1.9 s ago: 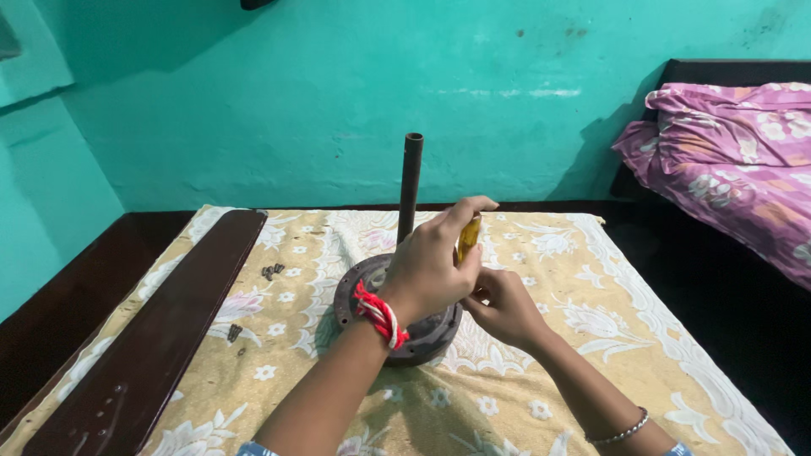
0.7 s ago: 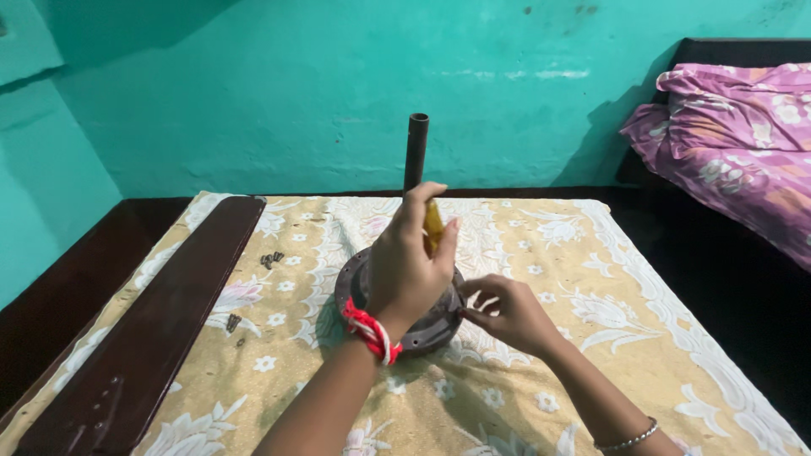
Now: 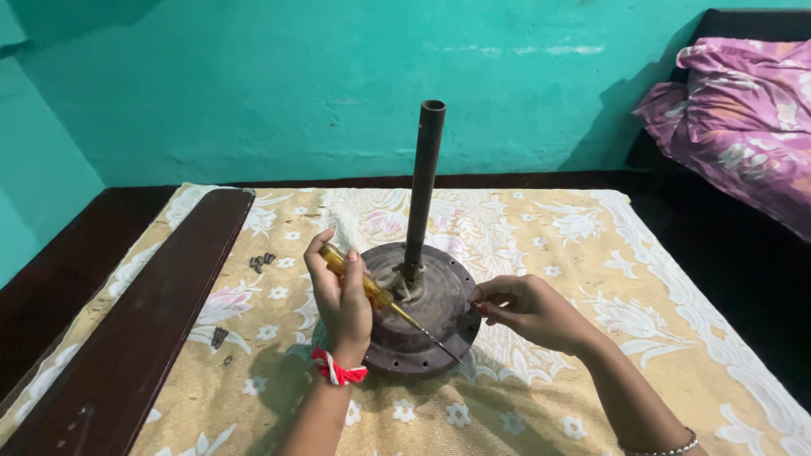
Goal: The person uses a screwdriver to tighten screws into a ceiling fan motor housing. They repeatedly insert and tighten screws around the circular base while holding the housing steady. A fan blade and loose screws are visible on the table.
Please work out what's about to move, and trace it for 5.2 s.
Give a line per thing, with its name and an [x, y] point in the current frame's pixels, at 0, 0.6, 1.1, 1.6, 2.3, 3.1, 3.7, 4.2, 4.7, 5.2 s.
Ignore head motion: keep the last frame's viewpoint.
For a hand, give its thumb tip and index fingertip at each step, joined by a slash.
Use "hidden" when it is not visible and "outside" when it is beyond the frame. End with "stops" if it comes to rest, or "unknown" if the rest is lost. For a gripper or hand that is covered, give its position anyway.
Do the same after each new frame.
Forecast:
yellow-handled screwdriver: [384, 300] [484, 360] [503, 387] [480, 400] stops
small dark screw: [475, 305] [479, 289] [476, 304] [474, 313] [433, 289] [323, 280] [249, 340] [223, 328] hidden hidden
left hand: [352, 250]/[334, 228] [472, 354]/[455, 347] [479, 397]/[460, 379] [475, 324]/[476, 307] [421, 301]/[424, 286] [307, 287]/[311, 278] [221, 334]/[213, 333] [185, 333]/[178, 330] [188, 331]/[188, 323] [199, 315]/[196, 314]
right hand: [483, 309]/[471, 300] [493, 287]/[481, 285] [483, 311]/[472, 305] [484, 313]/[475, 315] [453, 284]/[446, 290] [338, 275]/[335, 282] [255, 339]/[255, 336] [231, 328]/[228, 320] [214, 326]/[198, 321] [241, 325]/[225, 293]

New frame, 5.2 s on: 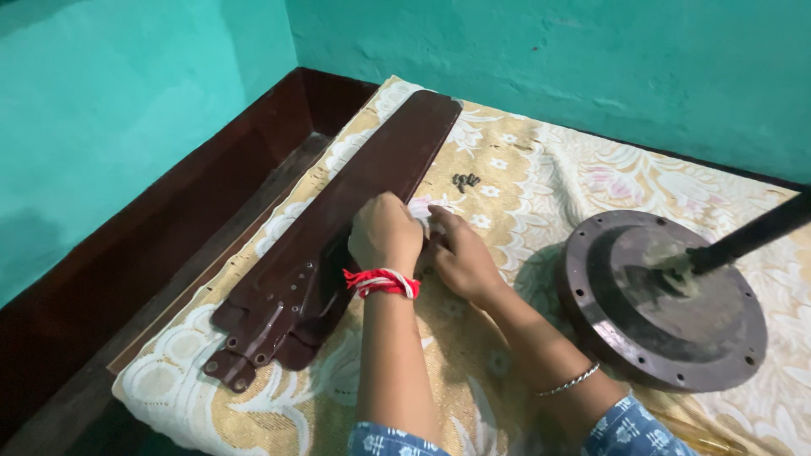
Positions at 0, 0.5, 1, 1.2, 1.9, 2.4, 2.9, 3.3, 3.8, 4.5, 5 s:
ceiling fan motor housing with rod: [661, 298] [661, 298] [661, 298] [661, 298] [664, 287] [651, 280] [661, 290] [670, 296] [700, 293] [709, 289] [708, 288]
left hand: [413, 221]/[408, 219] [465, 211]/[445, 179] [546, 216]/[528, 182] [585, 220]/[566, 194] [577, 210]/[567, 203] [559, 218]/[546, 244] [569, 229]/[547, 260] [578, 227]/[571, 243] [568, 228]/[552, 241] [574, 227]/[562, 258] [582, 220]/[564, 256]
right hand: [443, 244]/[432, 207] [492, 229]/[510, 187] [638, 275]/[651, 229] [735, 299]/[775, 271] [747, 285]/[718, 267] [731, 298]/[700, 297] [742, 296]/[719, 304] [745, 311]/[709, 318] [786, 294]/[729, 309] outside/[786, 277] [810, 282]/[742, 286]

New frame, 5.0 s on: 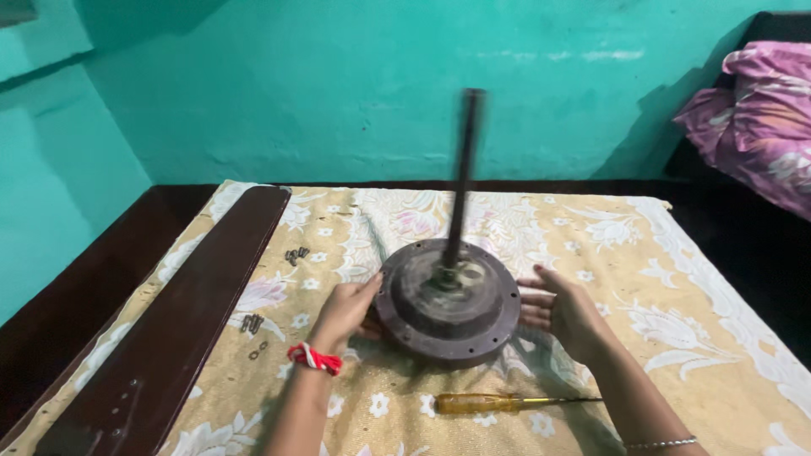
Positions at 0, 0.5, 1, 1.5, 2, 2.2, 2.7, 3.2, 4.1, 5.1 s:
yellow-handled screwdriver: [513, 403] [513, 403] [513, 403] [538, 404] [516, 341] [462, 307] [432, 287] [403, 285] [342, 288] [467, 244]
small dark screw: hidden [461, 363] [461, 363] [461, 363] [461, 363] [461, 363] [461, 363] [461, 363] [454, 382] [473, 363]
left hand: [381, 271]/[383, 304] [381, 283]/[383, 305] [384, 290]/[372, 315] [525, 406]/[510, 403] [478, 362]/[486, 354] [438, 323]/[446, 307] [389, 283]/[397, 270] [359, 267]/[372, 261] [299, 275]/[308, 265] [497, 256]/[465, 181]
right hand: [542, 270]/[517, 286] [521, 292]/[506, 289] [525, 291]/[522, 274] [527, 288]/[519, 286] [557, 282]/[535, 281] [534, 277]/[537, 249] [486, 316]/[482, 267] [490, 302]/[495, 270] [464, 365]/[470, 354] [476, 361]/[475, 349]

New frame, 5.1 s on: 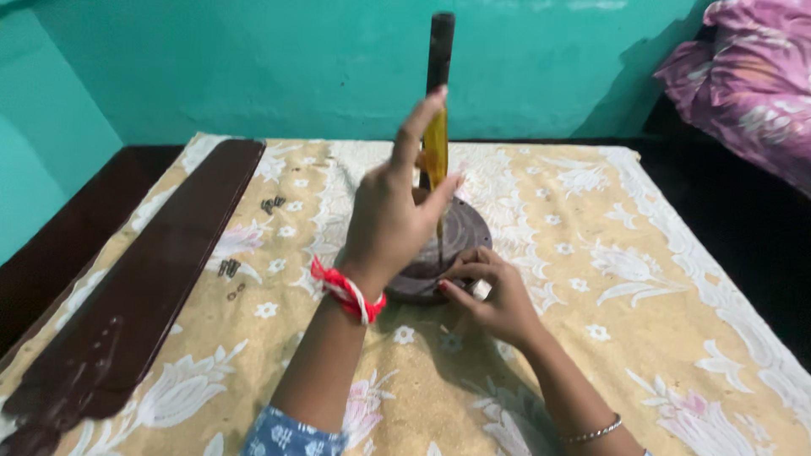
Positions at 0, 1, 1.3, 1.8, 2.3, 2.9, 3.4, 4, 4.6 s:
yellow-handled screwdriver: [437, 171] [460, 191] [453, 195] [454, 194] [461, 198] [455, 204] [474, 202] [482, 208] [469, 220]
left hand: [464, 178]/[433, 93] [490, 200]/[476, 116] [480, 204]/[466, 118] [481, 202]/[465, 115] [488, 207]/[476, 122] [477, 199]/[467, 135] [508, 188]/[521, 122] [509, 172]/[536, 129] [511, 159]/[503, 139]

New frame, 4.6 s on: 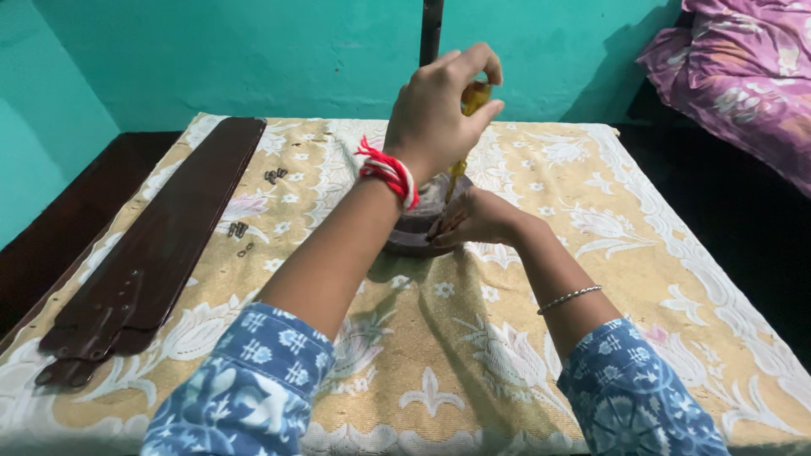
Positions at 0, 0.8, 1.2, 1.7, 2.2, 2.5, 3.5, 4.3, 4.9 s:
yellow-handled screwdriver: [460, 158] [501, 195] [515, 153] [448, 136] [450, 139] [444, 140] [429, 141] [436, 147] [458, 126]
left hand: [496, 101]/[489, 83] [469, 132]/[529, 95] [515, 172]/[558, 99] [464, 127]/[465, 71] [468, 120]/[468, 74] [459, 122]/[461, 69] [441, 126]/[446, 72] [443, 136]/[462, 85] [481, 105]/[479, 75]

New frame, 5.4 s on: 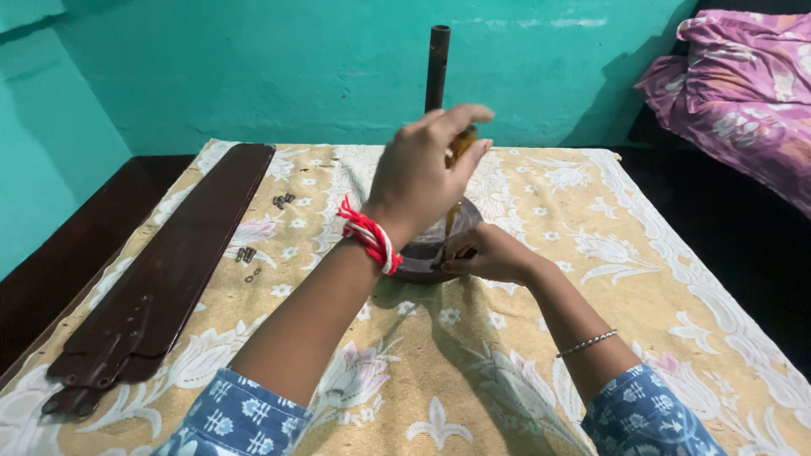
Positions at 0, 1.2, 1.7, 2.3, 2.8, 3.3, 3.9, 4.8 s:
yellow-handled screwdriver: [456, 184] [460, 180] [466, 182] [464, 174] [463, 173] [470, 164] [457, 177] [460, 168]
left hand: [487, 140]/[485, 125] [489, 145]/[492, 110] [497, 154]/[497, 121] [494, 139]/[500, 104] [496, 147]/[491, 126] [490, 139]/[495, 105] [485, 151]/[472, 121] [483, 132]/[485, 105]

